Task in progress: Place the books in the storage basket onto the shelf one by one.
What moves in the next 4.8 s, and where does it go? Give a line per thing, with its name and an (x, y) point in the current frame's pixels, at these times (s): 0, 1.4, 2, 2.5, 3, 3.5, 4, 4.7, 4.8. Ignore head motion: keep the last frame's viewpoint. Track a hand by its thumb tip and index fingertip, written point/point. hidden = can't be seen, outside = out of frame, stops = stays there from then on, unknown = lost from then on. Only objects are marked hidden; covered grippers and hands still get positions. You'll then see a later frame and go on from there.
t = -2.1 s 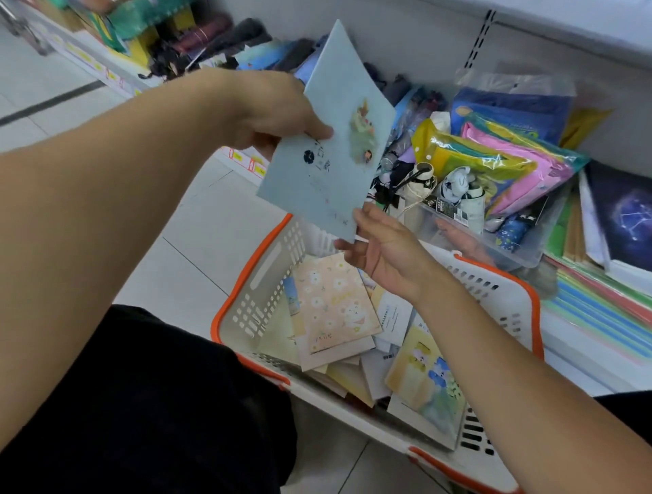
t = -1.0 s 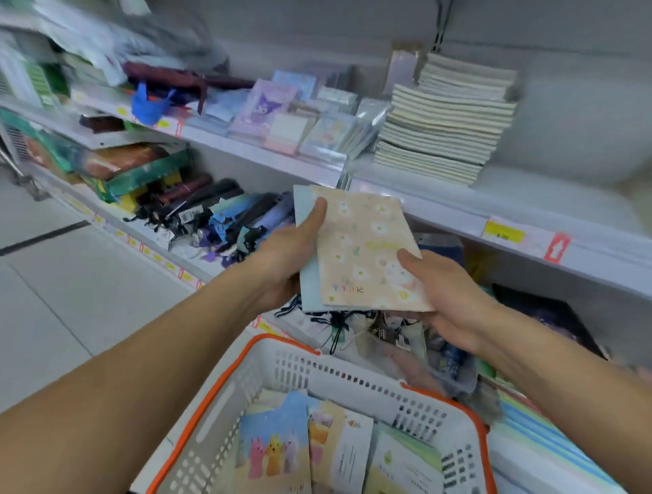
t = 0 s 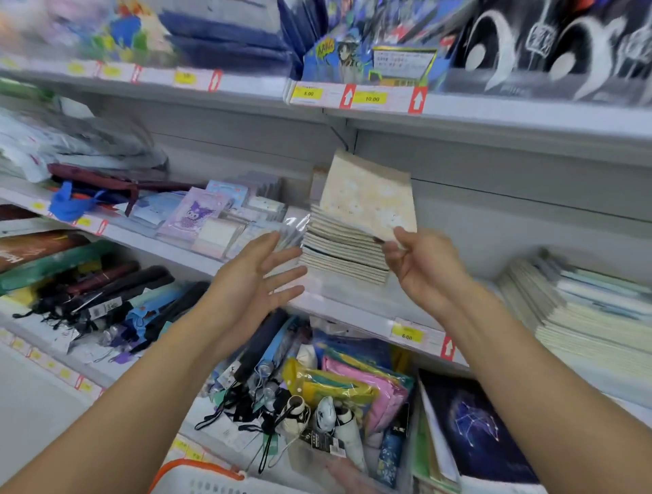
blue notebook with three rabbits: hidden outside outside (105, 474) (74, 491) (206, 412) (309, 218) hidden hidden
cream illustrated notebook: outside outside outside outside outside (268, 403) (369, 253) (398, 165) (395, 165)
left hand: (276, 232)/(282, 230) (171, 400)/(157, 420) (177, 413)/(155, 434) (143, 424)/(135, 412) (118, 437)/(111, 422) (258, 331)/(274, 349) (307, 273)/(303, 265) (342, 187)/(340, 182) (337, 199)/(337, 194)
right hand: (392, 236)/(389, 228) outside outside outside outside (307, 363)/(302, 369) (363, 275)/(358, 262) (392, 192)/(400, 192) (382, 190)/(402, 201)

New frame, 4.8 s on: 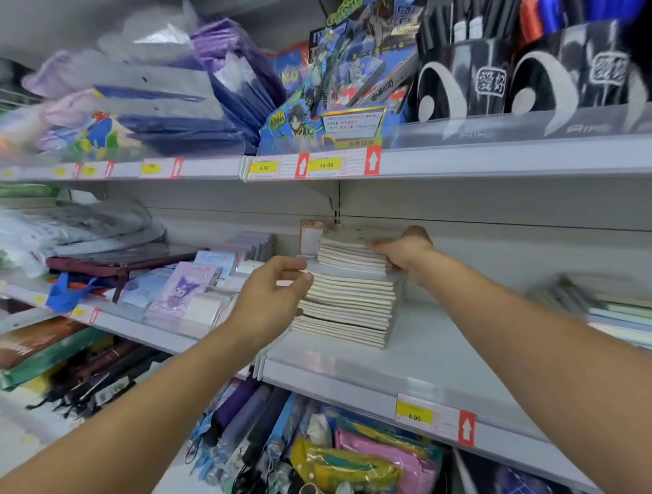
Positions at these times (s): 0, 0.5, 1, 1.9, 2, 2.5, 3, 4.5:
blue notebook with three rabbits: outside outside outside outside outside outside (183, 427) hidden
left hand: (307, 272)/(308, 265) (260, 441)/(261, 450) outside outside outside outside (218, 471)/(226, 432) outside
right hand: (364, 245)/(387, 253) (326, 342)/(333, 377) outside outside outside outside (294, 467)/(295, 469) outside

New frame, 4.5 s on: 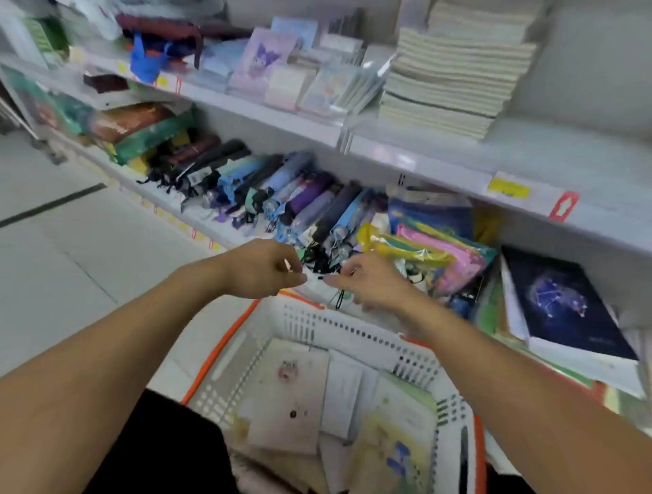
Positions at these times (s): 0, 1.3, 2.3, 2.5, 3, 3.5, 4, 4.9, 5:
pale pink illustrated notebook: (290, 399) (268, 254) (284, 216) (306, 264) hidden hidden hidden hidden hidden
white notebook with blue band: (341, 399) (305, 394) (360, 216) (355, 198) (469, 24) outside hidden hidden hidden
left hand: (307, 279)/(299, 280) (271, 267)/(264, 252) (273, 183)/(296, 199) (344, 203)/(348, 189) (393, 11)/(399, 44) (415, 1)/(408, 26) (381, 102)/(377, 122) (304, 332)/(295, 330) (297, 334)/(290, 334)
right hand: (326, 275)/(352, 288) (296, 399)/(335, 369) (391, 220)/(382, 218) (394, 202)/(399, 186) (501, 71)/(488, 69) outside outside (345, 471)/(335, 395) (347, 461)/(337, 402)

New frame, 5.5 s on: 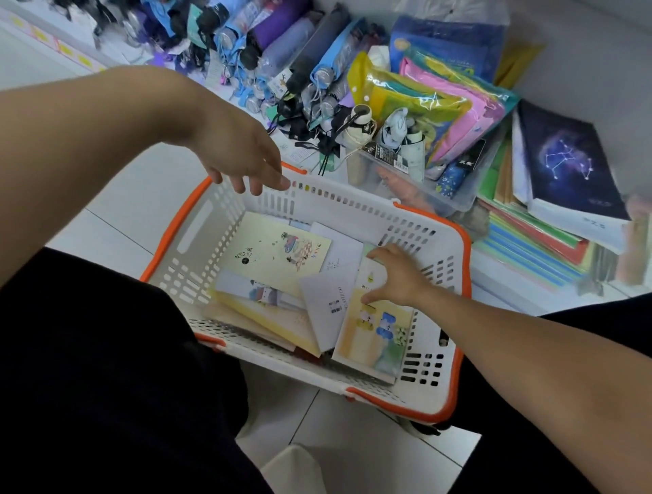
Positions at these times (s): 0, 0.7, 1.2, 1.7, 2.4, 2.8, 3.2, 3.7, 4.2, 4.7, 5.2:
yellow notebook with two bears: (377, 321) (338, 179) (270, 192) (269, 183) (297, 41) outside hidden hidden hidden hidden hidden
blue notebook with three rabbits: hidden (380, 320) (380, 315) (383, 287) (407, 47) outside hidden hidden hidden hidden hidden
green notebook with pink figures: hidden (456, 277) (456, 277) (456, 277) (456, 277) (456, 277) (456, 277) (456, 277) (456, 277) (456, 277) (378, 307)
left hand: (290, 185)/(279, 188) (313, 131)/(257, 108) (268, 163)/(262, 162) (276, 146)/(272, 146) outside/(343, 3) outside outside unknown
right hand: (362, 303)/(370, 256) (378, 153)/(379, 138) (362, 302)/(380, 268) (363, 247)/(365, 234) (400, 2)/outside outside outside unknown

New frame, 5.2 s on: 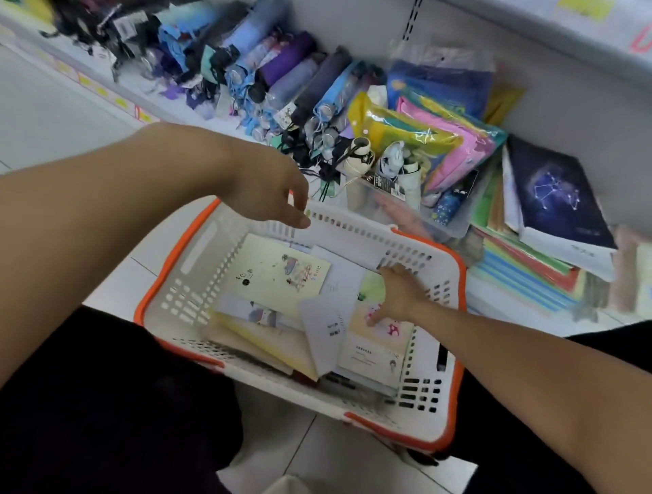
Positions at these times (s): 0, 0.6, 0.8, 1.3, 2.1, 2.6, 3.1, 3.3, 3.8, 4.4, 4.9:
green notebook with pink figures: (377, 331) (384, 290) (388, 283) (331, 217) (337, 209) hidden hidden hidden hidden hidden hidden
pastel notebook with two bottles: hidden hidden hidden (378, 340) (371, 251) (380, 50) outside hidden outside hidden hidden
light blue illustrated notebook: hidden (384, 340) (384, 340) (384, 340) (384, 340) (384, 340) (384, 340) (384, 340) (384, 340) (384, 340) (372, 329)
left hand: (315, 221)/(304, 213) (322, 236)/(311, 230) (328, 237)/(308, 227) (273, 175)/(254, 177) (329, 189)/(317, 202) (348, 58)/(355, 51) outside unknown
right hand: (364, 326)/(377, 274) (376, 243)/(376, 240) (382, 230)/(376, 228) (349, 281)/(342, 243) (368, 200)/(385, 184) (396, 29)/outside outside outside outside (370, 89)/(372, 98) (360, 344)/(378, 272)

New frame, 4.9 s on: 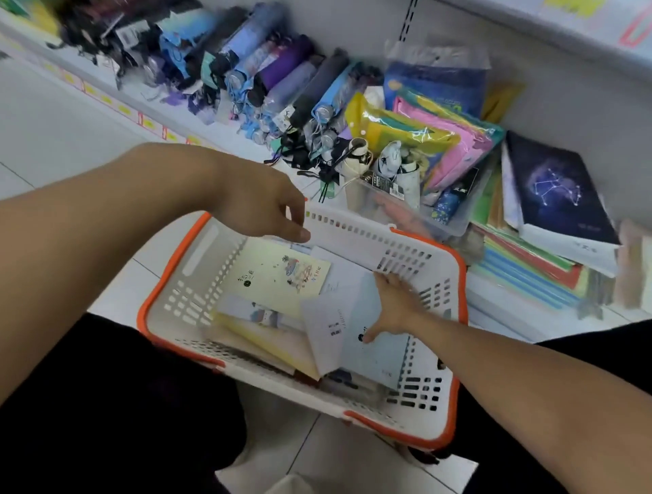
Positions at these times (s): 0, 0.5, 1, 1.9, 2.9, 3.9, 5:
light blue illustrated notebook: (372, 328) (294, 225) (179, 161) (268, 97) hidden hidden hidden
cream illustrated notebook: (277, 277) (277, 277) (271, 277) (330, 36) outside outside hidden
white notebook with small dark print: (325, 331) (325, 331) (325, 331) (325, 331) hidden hidden (352, 329)
left hand: (317, 234)/(302, 232) (341, 231)/(307, 230) (190, 132)/(170, 138) (242, 2)/(275, 57) outside outside (302, 227)/(289, 218)
right hand: (361, 343)/(378, 272) (329, 190)/(326, 185) (294, 315)/(318, 267) (382, 103)/(365, 99) outside outside (352, 315)/(359, 307)

